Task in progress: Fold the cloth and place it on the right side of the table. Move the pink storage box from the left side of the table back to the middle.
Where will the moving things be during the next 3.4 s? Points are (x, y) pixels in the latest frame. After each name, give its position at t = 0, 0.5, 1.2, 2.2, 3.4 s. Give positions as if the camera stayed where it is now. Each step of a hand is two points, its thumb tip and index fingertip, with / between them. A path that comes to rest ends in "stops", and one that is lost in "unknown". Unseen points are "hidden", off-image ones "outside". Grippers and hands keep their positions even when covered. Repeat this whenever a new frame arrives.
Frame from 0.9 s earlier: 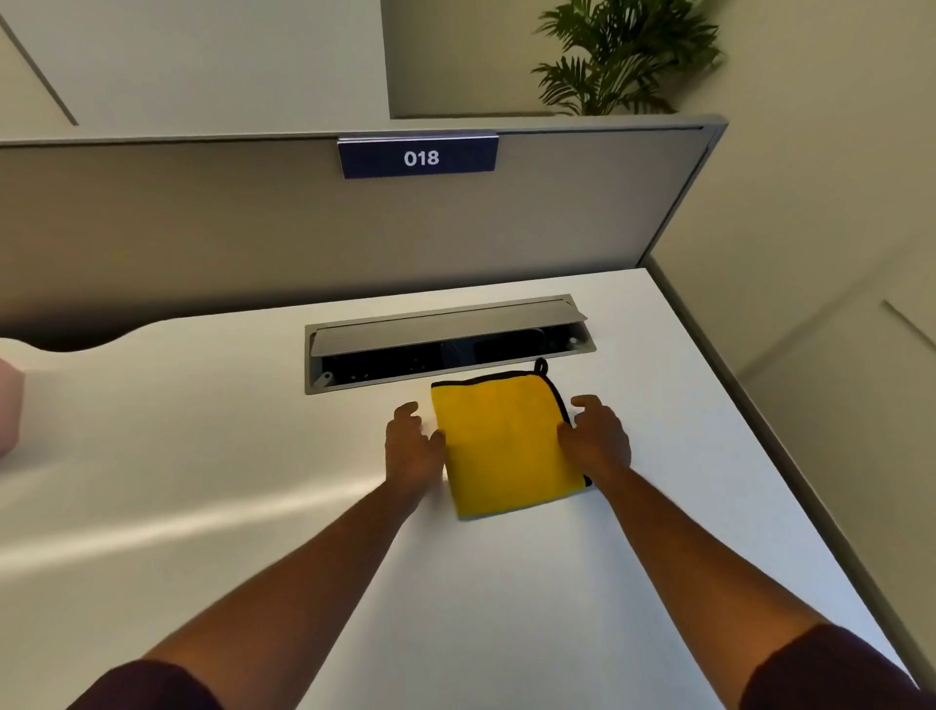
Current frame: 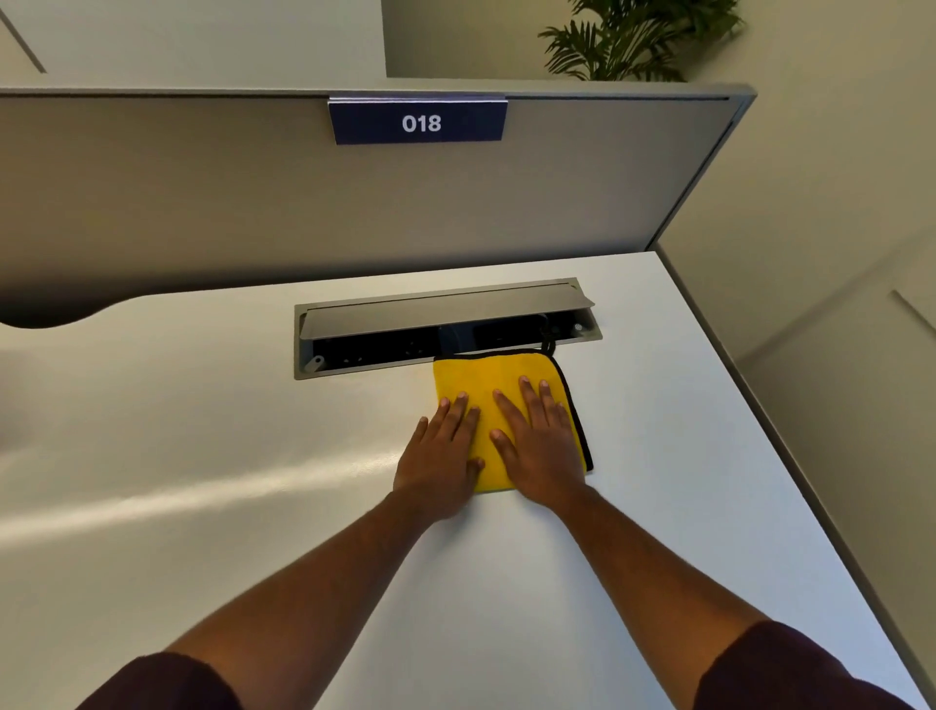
pink storage box: outside outside outside (64, 365) (264, 358)
left hand: (482, 453)/(473, 403) (469, 467)/(457, 415) (220, 559)/(208, 503) outside (40, 419)/(61, 416)
right hand: (497, 429)/(504, 389) (495, 436)/(504, 390) (314, 495)/(330, 443) outside (183, 387)/(187, 375)

